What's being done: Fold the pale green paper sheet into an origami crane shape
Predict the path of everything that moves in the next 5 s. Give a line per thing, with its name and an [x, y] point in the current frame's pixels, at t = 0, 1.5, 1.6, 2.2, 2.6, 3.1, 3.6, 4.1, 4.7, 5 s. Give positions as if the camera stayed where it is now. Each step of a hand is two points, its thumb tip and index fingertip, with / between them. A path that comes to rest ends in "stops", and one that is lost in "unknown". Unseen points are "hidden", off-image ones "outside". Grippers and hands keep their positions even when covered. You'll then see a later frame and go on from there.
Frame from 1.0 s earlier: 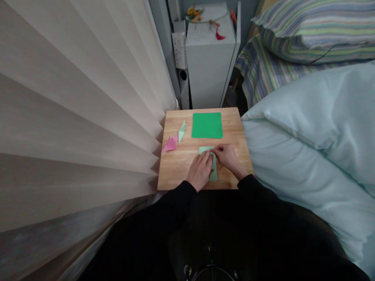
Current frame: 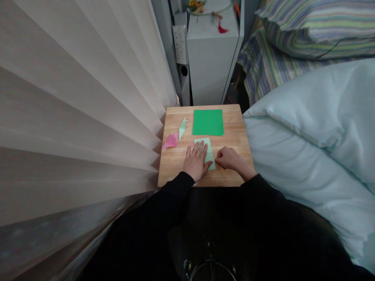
left hand: [211, 162]/[208, 145] [204, 161]/[204, 145] [203, 165]/[204, 148] [202, 156]/[200, 142] [200, 152]/[197, 140] [196, 152]/[196, 140] [191, 153]/[202, 146] [192, 154]/[201, 146] [200, 156]/[201, 147] [200, 163]/[201, 146]
right hand: [220, 160]/[219, 165] [208, 160]/[198, 149] [208, 159]/[198, 150] [209, 159]/[199, 151] [211, 160]/[200, 152] [211, 160]/[200, 151] [210, 158]/[199, 150] [207, 159]/[197, 152] [214, 172]/[202, 172] [216, 159]/[208, 148]

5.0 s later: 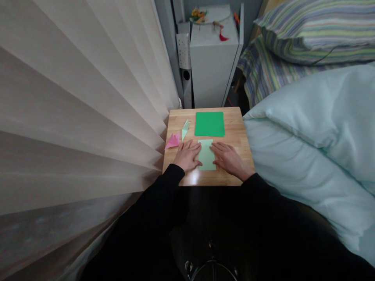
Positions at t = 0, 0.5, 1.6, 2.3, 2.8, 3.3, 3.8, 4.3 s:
pale green paper sheet: [207, 155] [207, 155] [210, 153] [209, 152] [209, 153] [210, 154] [210, 155] [205, 165]
left hand: [202, 163]/[203, 146] [207, 163]/[204, 144] [209, 166]/[212, 161] [206, 143]/[197, 151] [207, 142]/[202, 149] [207, 143]/[203, 150] [212, 147]/[207, 150] [212, 151]/[209, 156]
right hand: [217, 159]/[209, 148] [216, 163]/[209, 150] [217, 155]/[212, 151] [211, 148]/[215, 150] [214, 143]/[218, 148] [214, 143]/[218, 149] [214, 143]/[217, 147] [210, 151]/[212, 149]

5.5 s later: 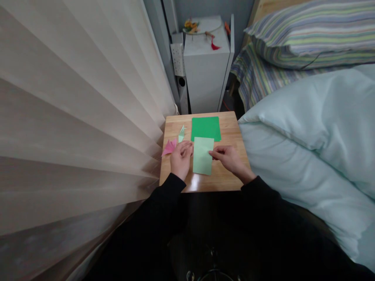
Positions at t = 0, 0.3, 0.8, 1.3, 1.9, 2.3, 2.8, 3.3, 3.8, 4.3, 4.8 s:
pale green paper sheet: [203, 156] [206, 157] [203, 158] [207, 160] [206, 159] [210, 159] [209, 157] stops
left hand: [194, 146]/[193, 145] [212, 161]/[204, 144] [199, 155]/[202, 153] [194, 159]/[191, 145] [205, 165]/[201, 150] [205, 168]/[204, 151] [203, 161]/[199, 144] [192, 152]/[193, 143] [197, 150]/[197, 145] [204, 152]/[205, 154] [204, 153]/[206, 155]
right hand: [208, 153]/[212, 159] [208, 151]/[214, 157] [210, 150]/[216, 155] [218, 155]/[219, 156] [207, 162]/[211, 149] [220, 158]/[222, 150] [220, 154]/[220, 155] [224, 147]/[222, 149] [217, 152]/[215, 146] [210, 154]/[210, 156] [210, 154]/[209, 157]

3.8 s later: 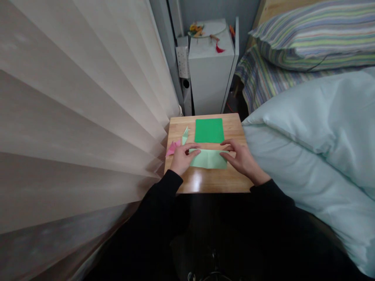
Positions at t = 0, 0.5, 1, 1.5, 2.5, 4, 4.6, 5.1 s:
pale green paper sheet: [209, 158] [209, 158] [210, 156] [210, 159] [212, 163] [211, 160] [214, 166] [216, 159]
left hand: [200, 151]/[200, 146] [207, 153]/[209, 155] [207, 154]/[209, 156] [206, 153]/[208, 156] [210, 154]/[211, 151] [209, 151]/[208, 148] [213, 158]/[213, 158] [214, 160]/[212, 157]
right hand: [220, 153]/[219, 148] [213, 155]/[213, 158] [213, 155]/[212, 158] [213, 156]/[210, 159] [213, 154]/[213, 155] [214, 150]/[217, 154] [212, 155]/[216, 159] [214, 155]/[218, 147]

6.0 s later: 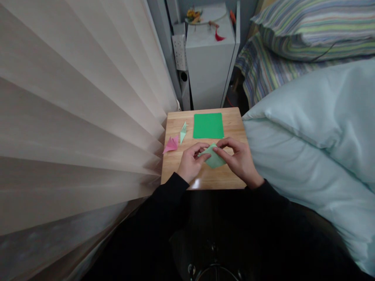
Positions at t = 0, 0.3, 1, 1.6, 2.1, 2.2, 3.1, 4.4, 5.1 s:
pale green paper sheet: [213, 156] [214, 157] [215, 161] [214, 164] [211, 162] stops
left hand: [211, 155]/[211, 149] [212, 156]/[212, 150] [216, 155]/[214, 153] [216, 156]/[214, 156] [213, 153]/[209, 154] [212, 152]/[209, 154] [212, 152]/[207, 152] [212, 152]/[206, 151] [210, 151]/[206, 148]
right hand: [214, 149]/[216, 150] [213, 148]/[215, 143] [213, 149]/[217, 151] [212, 150]/[216, 154] [211, 151]/[214, 154] [211, 151]/[214, 155] [211, 151]/[212, 154] [210, 152]/[210, 156] [208, 152]/[212, 159]

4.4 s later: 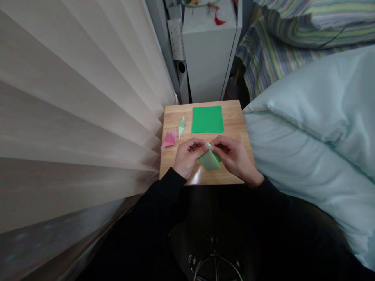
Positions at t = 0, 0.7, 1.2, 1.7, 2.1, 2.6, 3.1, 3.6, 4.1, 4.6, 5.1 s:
left hand: [211, 147]/[205, 146] [209, 146]/[205, 143] [210, 147]/[206, 145] [212, 148]/[208, 147] [212, 149]/[208, 149] [214, 151]/[211, 153] [211, 147]/[207, 146] [210, 147]/[207, 149] [207, 143]/[208, 147] stops
right hand: [209, 147]/[209, 151] [207, 147]/[211, 154] [209, 147]/[211, 155] [211, 146]/[215, 154] [211, 147]/[215, 153] [212, 149]/[216, 154] [208, 149]/[212, 155] [209, 151]/[212, 156] [210, 150]/[213, 155] [210, 146]/[212, 150] [210, 147]/[211, 151]

